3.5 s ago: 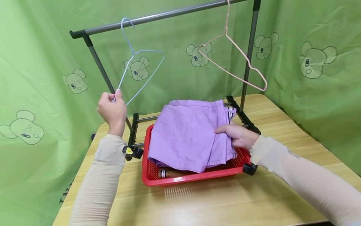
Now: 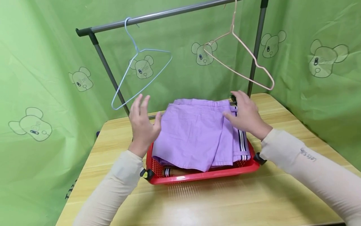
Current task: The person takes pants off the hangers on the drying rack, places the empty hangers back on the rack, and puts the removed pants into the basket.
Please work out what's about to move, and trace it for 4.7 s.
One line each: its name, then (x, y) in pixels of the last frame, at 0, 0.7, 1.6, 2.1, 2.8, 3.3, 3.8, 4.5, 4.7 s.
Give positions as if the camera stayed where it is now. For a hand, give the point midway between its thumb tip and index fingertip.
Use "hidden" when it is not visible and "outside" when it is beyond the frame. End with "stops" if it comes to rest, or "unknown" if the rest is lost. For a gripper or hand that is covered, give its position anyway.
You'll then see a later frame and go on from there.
purple shorts: (199, 133) (198, 133) (196, 135) (196, 135) (198, 135) (193, 136) (195, 139) stops
left hand: (163, 104) (194, 141) (191, 139) (176, 126) (178, 129) (172, 128) (175, 124) (187, 138) (187, 138)
right hand: (235, 103) (213, 134) (212, 139) (212, 140) (215, 139) (215, 137) (215, 140) (212, 135) (211, 135)

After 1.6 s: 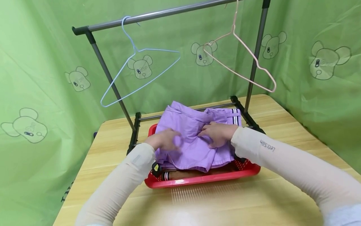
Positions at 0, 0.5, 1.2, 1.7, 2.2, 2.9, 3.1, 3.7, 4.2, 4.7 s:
purple shorts: (196, 137) (196, 137) (198, 137) (193, 138) (194, 141) (194, 142) stops
left hand: (191, 141) (175, 128) (177, 131) (171, 130) (175, 126) (186, 140) (186, 140) (180, 136) (182, 141) (176, 124)

